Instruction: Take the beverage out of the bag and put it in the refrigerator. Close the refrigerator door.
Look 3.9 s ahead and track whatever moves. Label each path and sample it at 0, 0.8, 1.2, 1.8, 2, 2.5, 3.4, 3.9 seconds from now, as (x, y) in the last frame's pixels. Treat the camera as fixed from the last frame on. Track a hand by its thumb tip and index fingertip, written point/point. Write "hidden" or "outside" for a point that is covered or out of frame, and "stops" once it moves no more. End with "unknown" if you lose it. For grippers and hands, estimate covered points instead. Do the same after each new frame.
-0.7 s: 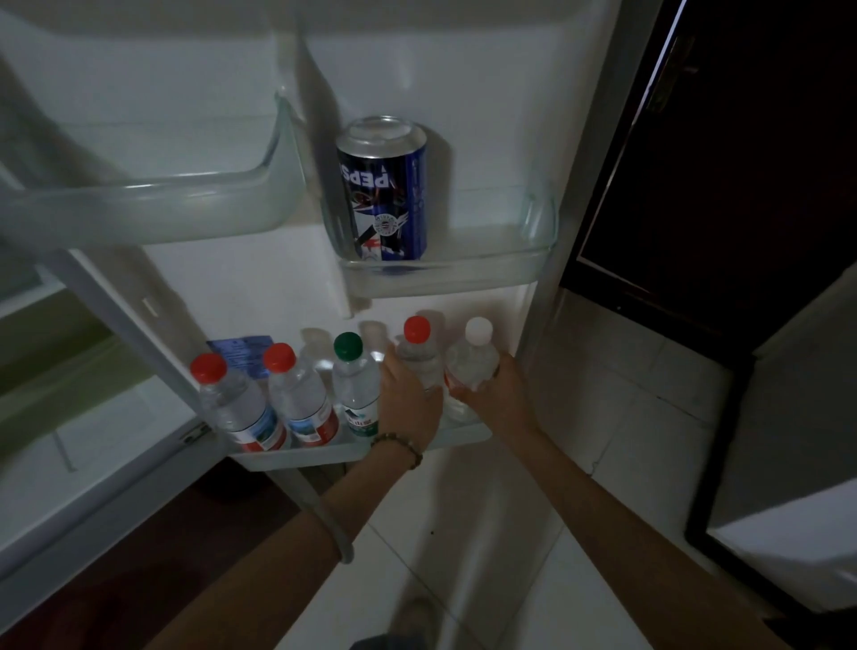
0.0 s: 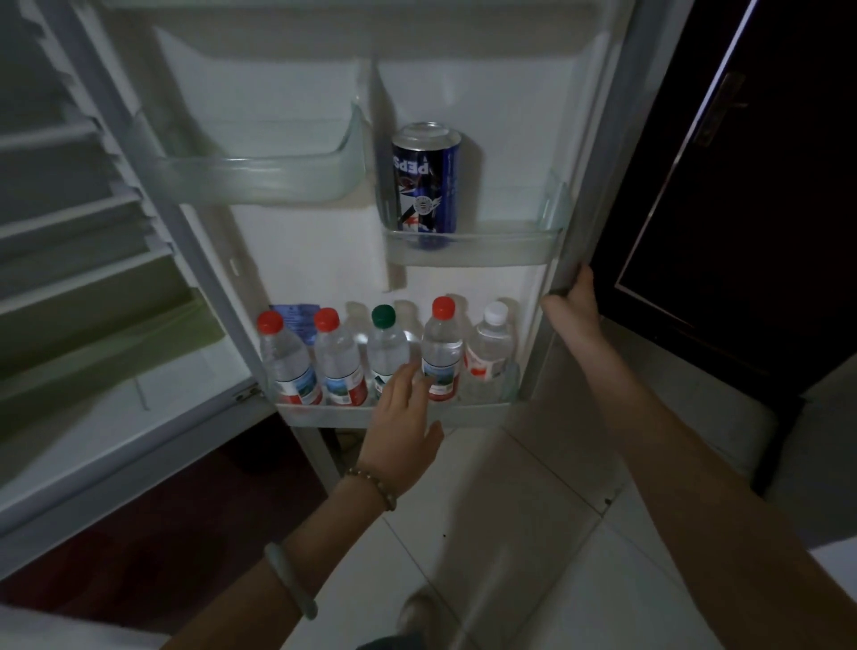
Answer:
refrigerator door: (388, 201) (374, 232) (318, 309) (174, 418) (56, 455) outside outside outside
left hand: (443, 422)/(433, 370) (412, 537)/(406, 466) outside/(324, 625) outside outside outside outside outside
right hand: (538, 290)/(568, 260) (538, 424)/(595, 366) (476, 597)/(550, 512) outside outside outside outside outside

